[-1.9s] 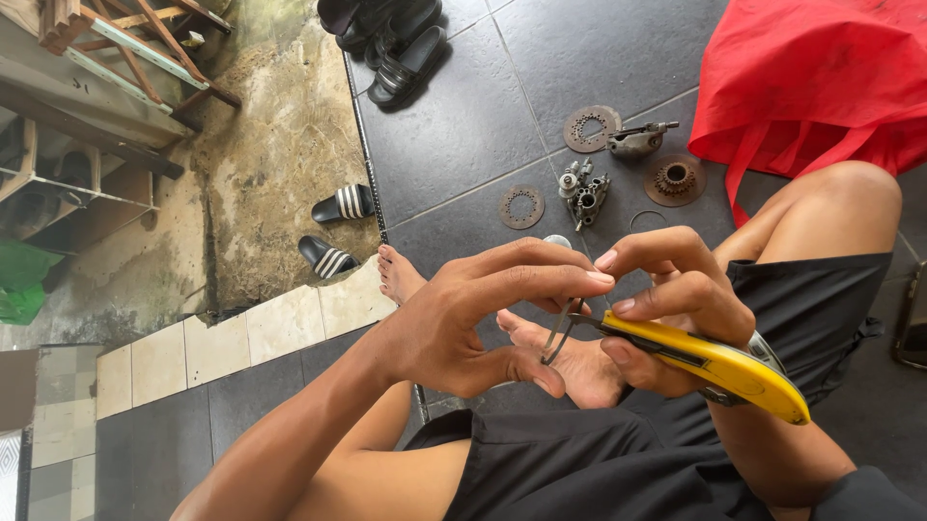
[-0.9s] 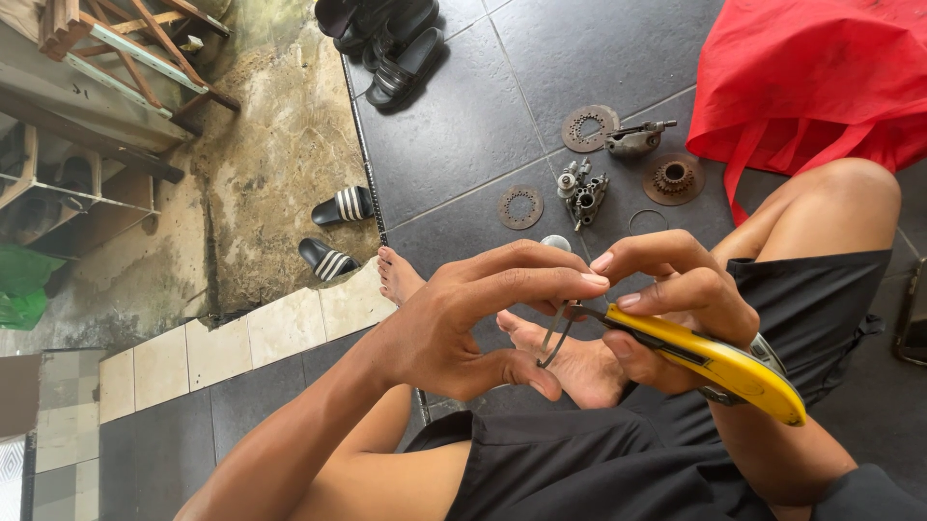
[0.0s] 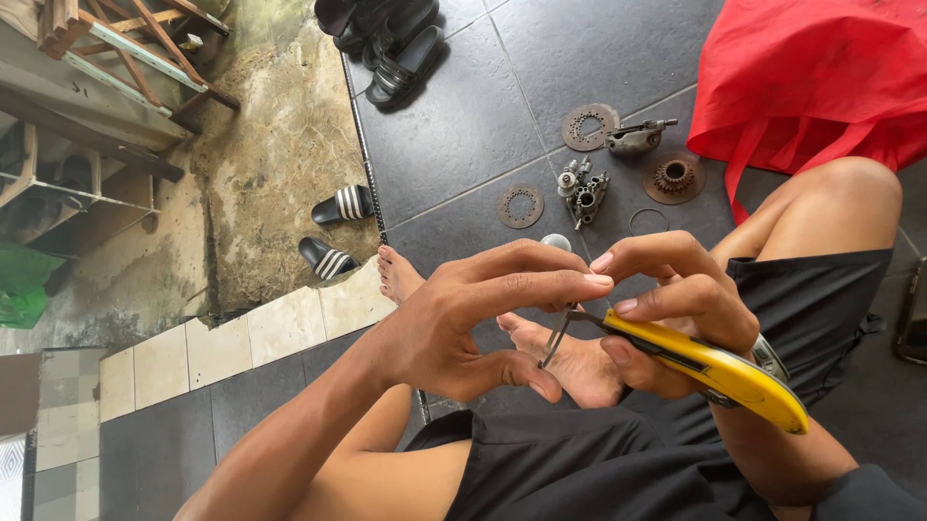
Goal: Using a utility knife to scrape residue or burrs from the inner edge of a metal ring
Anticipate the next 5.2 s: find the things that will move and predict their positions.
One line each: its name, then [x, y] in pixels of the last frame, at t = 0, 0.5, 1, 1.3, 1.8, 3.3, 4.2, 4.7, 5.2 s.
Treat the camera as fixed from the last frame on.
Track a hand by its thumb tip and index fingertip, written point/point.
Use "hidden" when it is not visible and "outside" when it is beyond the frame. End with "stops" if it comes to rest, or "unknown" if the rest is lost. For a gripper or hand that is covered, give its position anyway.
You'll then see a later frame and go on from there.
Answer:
yellow utility knife: [708, 365] [709, 364] [707, 363] [708, 362] [709, 361] [698, 366] [695, 373] [688, 381] [689, 385]
left hand: [555, 405]/[594, 291] [555, 409]/[597, 292] [555, 411]/[599, 290] [553, 412]/[598, 288] [553, 410]/[584, 273] [557, 399]/[596, 281] [553, 390]/[599, 304] [556, 390]/[604, 299] [557, 390]/[605, 297]
right hand: [611, 346]/[627, 313] [611, 345]/[628, 312] [612, 342]/[636, 307] [609, 343]/[632, 308] [608, 343]/[627, 307] [595, 344]/[619, 316] [590, 349]/[610, 322] [581, 360]/[603, 335] [581, 360]/[605, 336]

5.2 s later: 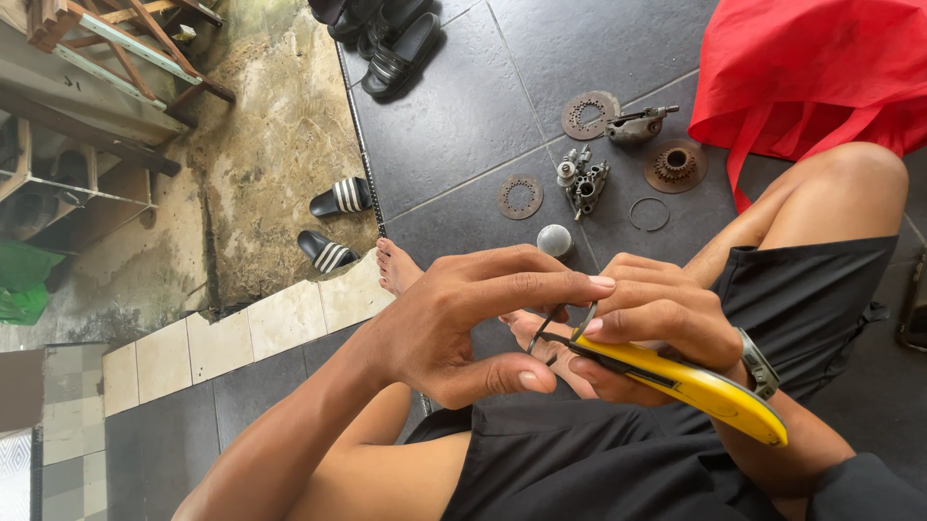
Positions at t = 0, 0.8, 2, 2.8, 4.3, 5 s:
yellow utility knife: [685, 379] [697, 367] [669, 338] [663, 342] [669, 348] [670, 350]
left hand: [549, 387]/[597, 291] [559, 410]/[594, 282] [583, 375]/[560, 229] [581, 388]/[563, 230] [578, 396]/[568, 247] [578, 397]/[569, 246]
right hand: [577, 355]/[599, 330] [588, 349]/[609, 317] [599, 327]/[609, 292] [588, 339]/[595, 306] [586, 351]/[588, 315] [590, 357]/[589, 317]

